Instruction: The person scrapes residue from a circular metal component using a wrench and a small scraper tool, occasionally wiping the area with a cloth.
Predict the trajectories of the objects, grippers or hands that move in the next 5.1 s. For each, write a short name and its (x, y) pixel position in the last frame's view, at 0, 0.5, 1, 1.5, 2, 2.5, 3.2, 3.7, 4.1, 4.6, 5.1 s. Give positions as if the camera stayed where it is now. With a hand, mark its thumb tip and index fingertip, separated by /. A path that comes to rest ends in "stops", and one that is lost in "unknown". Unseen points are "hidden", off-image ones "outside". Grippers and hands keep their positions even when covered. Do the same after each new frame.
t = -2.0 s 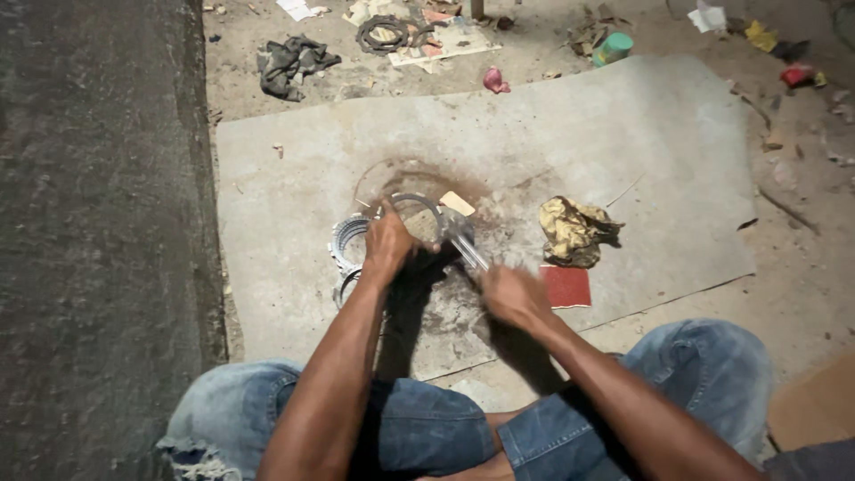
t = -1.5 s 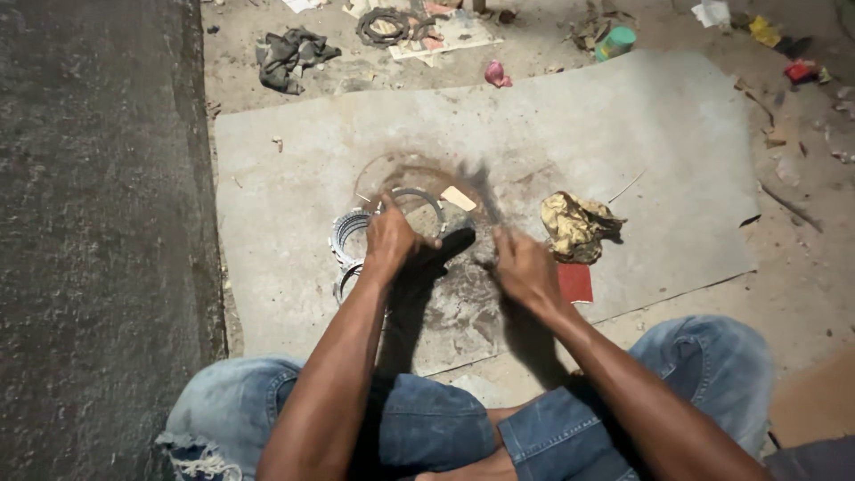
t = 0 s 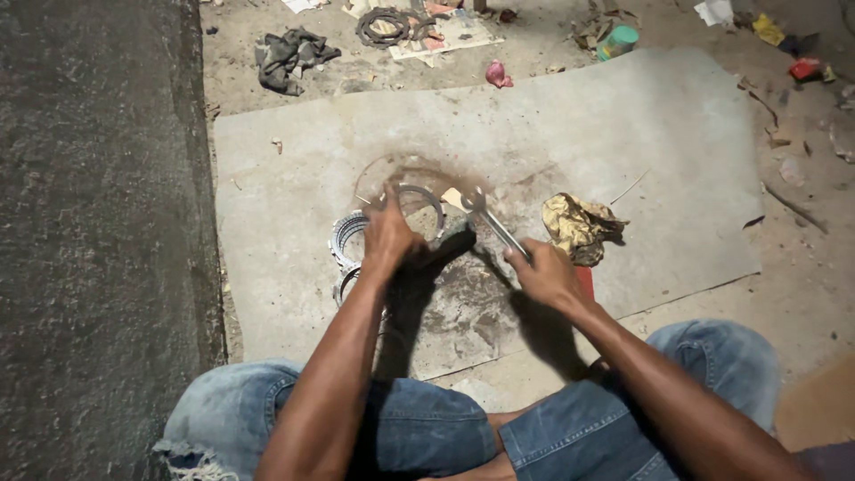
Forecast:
open-end steel wrench: (504, 235) (487, 250) (486, 249) (484, 251) (494, 236) (540, 207) (511, 220) (525, 215) (518, 220) (481, 249) (502, 220)
left hand: (425, 246)/(380, 180) (420, 229)/(389, 175) (436, 226)/(388, 187) (439, 235)/(384, 191) (439, 235)/(384, 196) (439, 236)/(380, 198) (433, 237)/(380, 191) (418, 233)/(383, 193) (434, 240)/(380, 193) (439, 241)/(384, 196) (426, 235)/(381, 198)
right hand: (508, 252)/(514, 256) (497, 263)/(501, 254) (494, 266)/(502, 276) (490, 265)/(494, 269) (511, 256)/(512, 269) (538, 233)/(525, 236) (521, 238)/(514, 253) (524, 233)/(513, 245) (513, 241)/(503, 249) (488, 261)/(497, 278) (509, 241)/(503, 257)

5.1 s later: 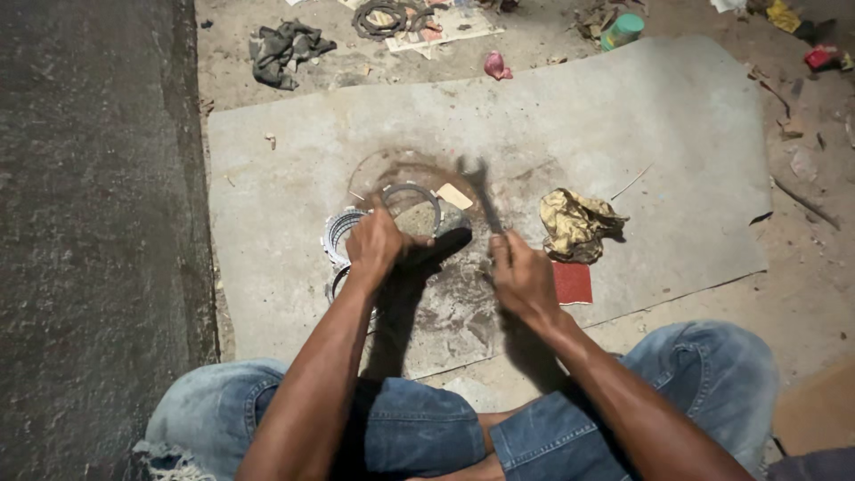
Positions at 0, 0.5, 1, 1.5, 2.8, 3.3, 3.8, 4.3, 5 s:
open-end steel wrench: (493, 220) (471, 249) (475, 239) (498, 230) (488, 225) (518, 218) (473, 249) (511, 208) (489, 231)
right hand: (500, 243)/(494, 258) (479, 263)/(481, 274) (489, 255)/(491, 275) (497, 248)/(496, 259) (495, 239)/(494, 253) (511, 239)/(501, 243) (482, 263)/(485, 278) (515, 228)/(504, 238) (500, 243)/(496, 253)

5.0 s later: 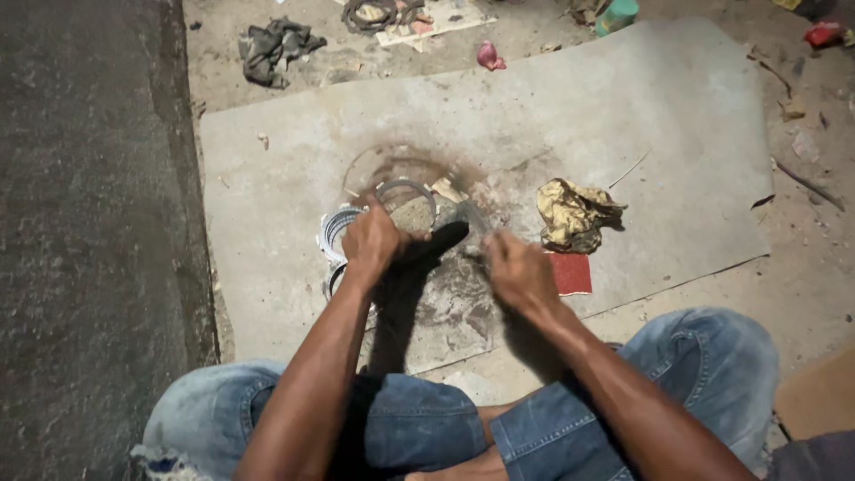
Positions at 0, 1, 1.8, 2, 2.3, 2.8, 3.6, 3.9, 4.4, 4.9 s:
open-end steel wrench: (482, 227) (465, 240) (467, 240) (502, 210) (497, 206) (509, 211) (492, 224) (513, 200) (468, 239) (490, 210)
left hand: (425, 240)/(364, 202) (421, 235)/(363, 204) (421, 238)/(367, 202) (410, 231)/(367, 200) (400, 235)/(369, 204) (400, 225)/(370, 205) (406, 236)/(368, 203) (398, 226)/(367, 205) stops
right hand: (494, 239)/(490, 249) (473, 255)/(475, 268) (476, 251)/(482, 260) (503, 232)/(497, 230) (507, 231)/(499, 237) (503, 235)/(495, 229) (494, 238)/(487, 241) (508, 223)/(499, 230) (471, 252)/(477, 267) (499, 232)/(490, 241)

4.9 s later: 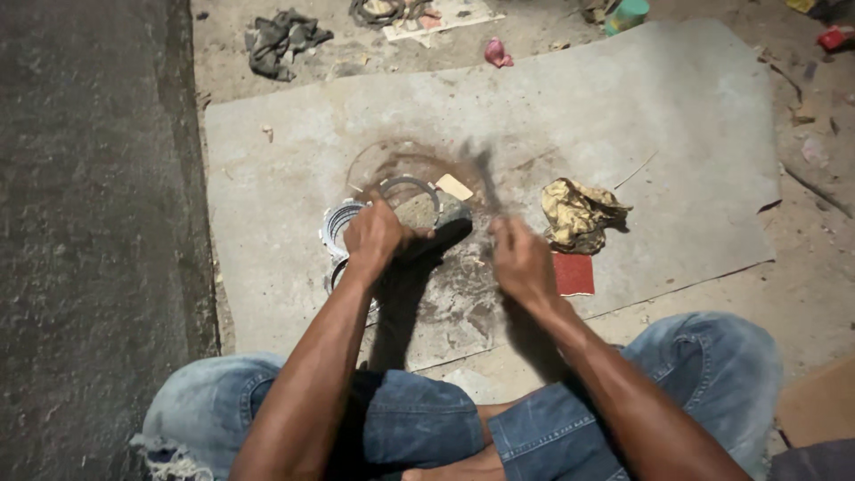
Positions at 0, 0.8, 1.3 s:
open-end steel wrench: (494, 207) (510, 195) (462, 240)
left hand: (406, 227)/(370, 200) (408, 228)/(377, 210) (427, 237)/(367, 205)
right hand: (503, 230)/(494, 239) (507, 218)/(499, 230) (468, 254)/(476, 268)

